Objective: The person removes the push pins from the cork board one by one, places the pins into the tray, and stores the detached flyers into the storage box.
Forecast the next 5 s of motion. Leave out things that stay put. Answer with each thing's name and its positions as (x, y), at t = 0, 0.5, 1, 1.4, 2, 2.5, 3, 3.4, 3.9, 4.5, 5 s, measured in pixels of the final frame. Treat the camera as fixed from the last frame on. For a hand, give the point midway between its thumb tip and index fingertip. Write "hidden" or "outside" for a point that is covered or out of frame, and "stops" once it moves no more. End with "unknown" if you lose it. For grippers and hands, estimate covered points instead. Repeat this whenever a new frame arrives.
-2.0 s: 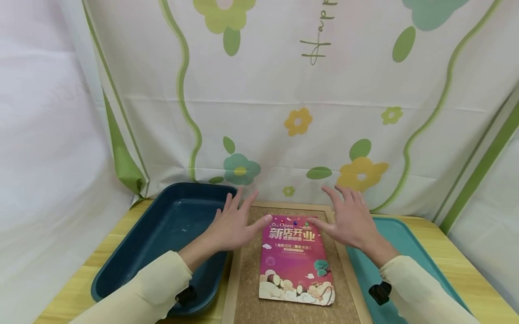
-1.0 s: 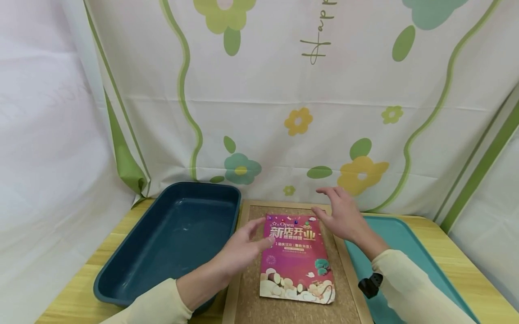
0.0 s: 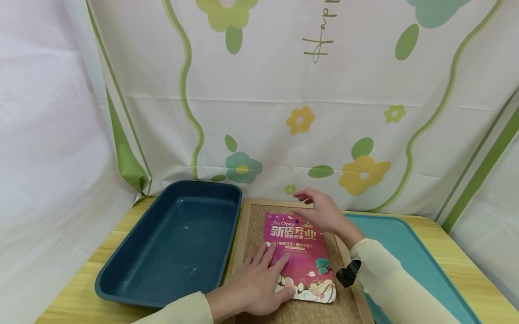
right hand: (294, 204) (283, 205) (276, 213) (272, 218) stops

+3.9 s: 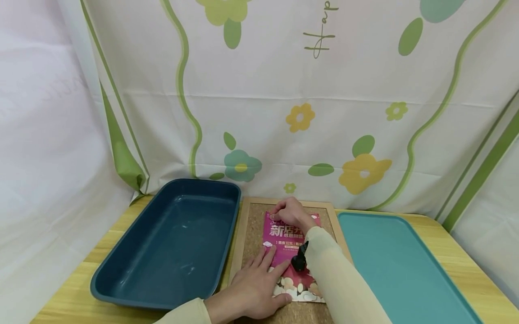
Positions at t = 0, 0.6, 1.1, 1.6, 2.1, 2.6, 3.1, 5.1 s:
purple push pin: (270, 213) (270, 214) (270, 213) (273, 215) (274, 213) (275, 211) (293, 211) (360, 232)
right hand: (271, 218) (271, 218) (271, 218) (273, 219) (274, 218) (276, 213) (294, 213) (363, 234)

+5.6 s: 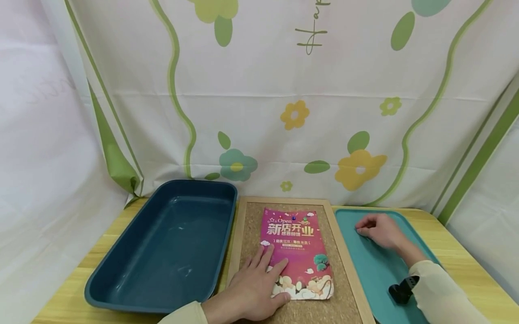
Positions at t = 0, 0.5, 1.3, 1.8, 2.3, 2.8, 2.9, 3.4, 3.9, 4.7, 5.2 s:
right hand: (359, 232) (359, 232) (357, 229) (342, 213) (312, 208) (288, 207) (284, 206) (274, 209) (280, 213) (279, 218) (279, 218)

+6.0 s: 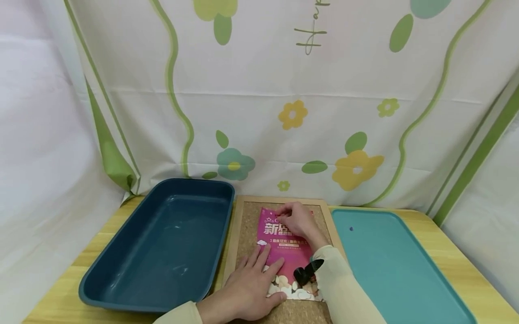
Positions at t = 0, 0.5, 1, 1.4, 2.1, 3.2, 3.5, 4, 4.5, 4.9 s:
red push pin: (277, 215) (277, 215) (277, 215) (277, 215) (278, 215) (300, 209) (307, 208) (328, 206) (350, 214) (356, 223)
right hand: (276, 218) (277, 218) (277, 218) (277, 219) (278, 218) (300, 211) (310, 209) (329, 207) (352, 217) (360, 225)

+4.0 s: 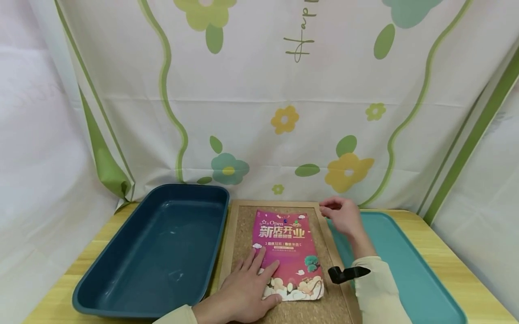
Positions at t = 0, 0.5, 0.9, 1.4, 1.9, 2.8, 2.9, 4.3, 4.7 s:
red push pin: (320, 207) (342, 214) (348, 223) stops
right hand: (322, 208) (344, 218) (352, 225) (352, 227) (351, 228) (350, 224) (349, 222) (287, 215) (286, 219)

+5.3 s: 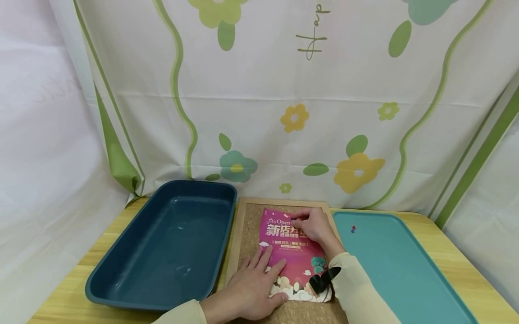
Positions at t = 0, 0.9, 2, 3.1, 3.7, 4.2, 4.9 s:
blue push pin: (291, 221) (291, 221) (295, 218) (331, 210) (344, 213) (352, 216) (360, 224)
right hand: (292, 220) (292, 222) (297, 219) (333, 211) (345, 216) (355, 219) (362, 226)

